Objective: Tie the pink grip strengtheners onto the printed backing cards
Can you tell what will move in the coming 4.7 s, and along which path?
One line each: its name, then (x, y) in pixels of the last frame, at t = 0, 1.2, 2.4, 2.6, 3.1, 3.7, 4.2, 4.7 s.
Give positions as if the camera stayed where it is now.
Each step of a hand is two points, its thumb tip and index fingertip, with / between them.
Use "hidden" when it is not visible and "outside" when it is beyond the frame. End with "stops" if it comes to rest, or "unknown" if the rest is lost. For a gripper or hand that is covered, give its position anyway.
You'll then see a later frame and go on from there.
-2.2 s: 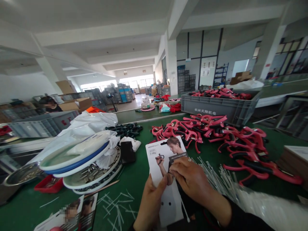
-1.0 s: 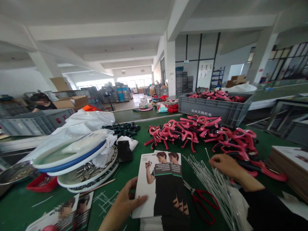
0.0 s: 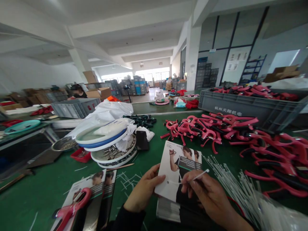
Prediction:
printed backing card: (179, 173) (181, 165) (191, 168) (191, 168) (193, 164) (191, 165) (185, 170) (178, 170)
white zip tie: (193, 179) (195, 179) (199, 189) (199, 190) (201, 184) (198, 181) (192, 181) (187, 180)
left hand: (166, 176)/(167, 165) (177, 176)/(174, 173) (191, 185)/(194, 181) (198, 188)/(199, 186) (200, 182)/(199, 186) (194, 182)/(195, 184) (183, 173)/(181, 176) (180, 177)/(166, 162)
right hand: (192, 181)/(186, 185) (188, 181)/(185, 180) (206, 196)/(202, 183) (207, 196)/(202, 182) (209, 187)/(203, 177) (207, 191)/(201, 180) (200, 194)/(196, 183) (193, 203)/(188, 183)

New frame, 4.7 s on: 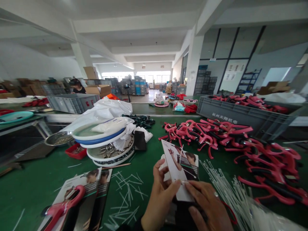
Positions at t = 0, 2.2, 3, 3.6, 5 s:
printed backing card: (177, 172) (181, 175) (176, 177) (178, 178) (185, 188)
pink grip strengthener: hidden (226, 144) (184, 164) (177, 174) (182, 182)
white zip tie: (181, 153) (181, 153) (181, 153) (181, 153) (181, 166)
left hand: (179, 178)/(165, 163) (167, 180)/(167, 169) (167, 180)/(167, 169) (169, 185)/(162, 161) (162, 159)/(164, 158)
right hand: (190, 204)/(186, 185) (236, 139)/(237, 138) (179, 162)/(169, 172) (182, 157)/(174, 151) (184, 173)/(183, 166)

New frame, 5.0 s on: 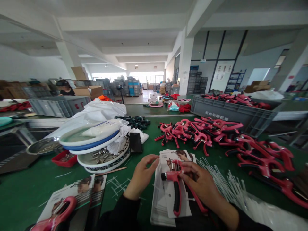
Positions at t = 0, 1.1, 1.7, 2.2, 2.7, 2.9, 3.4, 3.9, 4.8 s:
printed backing card: (181, 187) (181, 187) (181, 187) (181, 187) (183, 191) (184, 192) (181, 193) (184, 196) (180, 197)
pink grip strengthener: (180, 182) (183, 181) (183, 181) (184, 181) (183, 185) (183, 185) (178, 185) (180, 189) hidden
white zip tie: (179, 167) (182, 169) (182, 168) (181, 167) (183, 170) (184, 171) (186, 173) (183, 184) hidden
left hand: (159, 160)/(161, 160) (179, 166)/(183, 167) (179, 167)/(185, 170) (180, 168)/(182, 171) (181, 174)/(186, 178) (179, 177)/(178, 167) (177, 185)/(175, 169) (161, 174)/(162, 167) (168, 201)/(172, 195)
right hand: (182, 174)/(180, 166) (183, 172)/(187, 168) (183, 172)/(185, 167) (181, 172)/(179, 166) (179, 177)/(176, 176) (180, 176)/(173, 173) (183, 187)/(180, 190) (190, 198)/(184, 195) unknown

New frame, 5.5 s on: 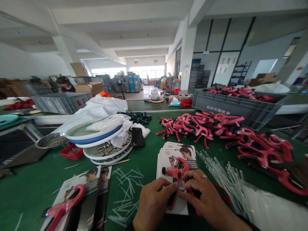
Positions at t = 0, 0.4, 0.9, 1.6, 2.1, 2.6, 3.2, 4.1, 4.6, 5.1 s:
printed backing card: (182, 184) (182, 184) (182, 184) (182, 184) (176, 180) (177, 180) (177, 176) (180, 177) (181, 176) (182, 178)
pink grip strengthener: (179, 177) (179, 177) (178, 177) (174, 175) (177, 173) (175, 173) (176, 170) (179, 172) (180, 171) (182, 173)
red-handled scissors: (220, 192) (220, 192) (220, 192) (220, 192) (220, 192) (220, 192) (220, 192) (215, 199) (212, 194) (217, 194)
white zip tie: (179, 184) (179, 185) (179, 186) (179, 191) (181, 188) hidden hidden hidden hidden hidden
left hand: (172, 189)/(178, 185) (173, 190)/(177, 185) (173, 189)/(178, 186) (175, 192)/(181, 191) (178, 199)/(182, 197) (174, 192)/(178, 183) (175, 189)/(178, 185) (179, 180)/(180, 171) (178, 176)/(178, 175) (176, 168)/(178, 170)
right hand: (179, 192)/(184, 196) (179, 190)/(182, 194) (178, 190)/(181, 193) (175, 201)/(184, 199) (189, 198)/(184, 201) (189, 195)/(185, 196) (185, 197)/(183, 195) (202, 177)/(197, 176) (226, 205)/(211, 188) (230, 206)/(222, 200)

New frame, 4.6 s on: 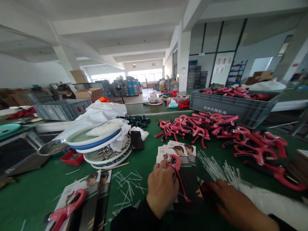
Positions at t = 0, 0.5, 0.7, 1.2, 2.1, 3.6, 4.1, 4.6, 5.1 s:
printed backing card: (176, 176) (178, 178) (182, 182) (184, 184) hidden (175, 186) (174, 184) (171, 185) (171, 186)
pink grip strengthener: (176, 172) (178, 174) (180, 176) (180, 179) hidden (171, 180) stops
red-handled scissors: (208, 192) (212, 193) (223, 190) (182, 155) (179, 155) (194, 190) (192, 187) (198, 199) (185, 200)
left hand: (174, 177)/(174, 175) (172, 169)/(174, 171) (175, 171)/(177, 173) (174, 176)/(174, 181) unknown
right hand: (222, 203)/(209, 188) (227, 205)/(219, 199) (222, 194)/(225, 197) (175, 158)/(175, 156) (175, 162)/(176, 159) (181, 192)/(208, 203) (182, 195)/(204, 192) (196, 213)/(215, 203) (191, 217)/(206, 203)

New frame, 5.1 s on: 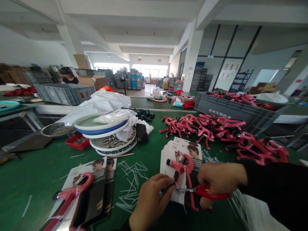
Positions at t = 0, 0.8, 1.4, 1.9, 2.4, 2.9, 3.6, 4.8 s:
pink grip strengthener: (182, 172) (174, 172) hidden hidden hidden hidden hidden hidden
red-handled scissors: (202, 191) (228, 182) (217, 193) (211, 192) (211, 192) (211, 192) hidden hidden
white zip tie: (184, 167) (178, 168) hidden hidden hidden hidden hidden hidden
white zip tie: (176, 185) (165, 175) hidden hidden hidden hidden hidden hidden
white zip tie: hidden hidden hidden hidden (227, 152) (195, 154) (189, 156) (212, 156)
left hand: (172, 187)/(177, 182) (157, 179)/(157, 173) unknown
right hand: (205, 207)/(219, 197) (218, 182)/(220, 187) (221, 197)/(221, 201) (220, 167)/(222, 167) (225, 155)/(223, 159) (198, 156)/(197, 161) (195, 157)/(192, 160) (202, 162)/(199, 164)

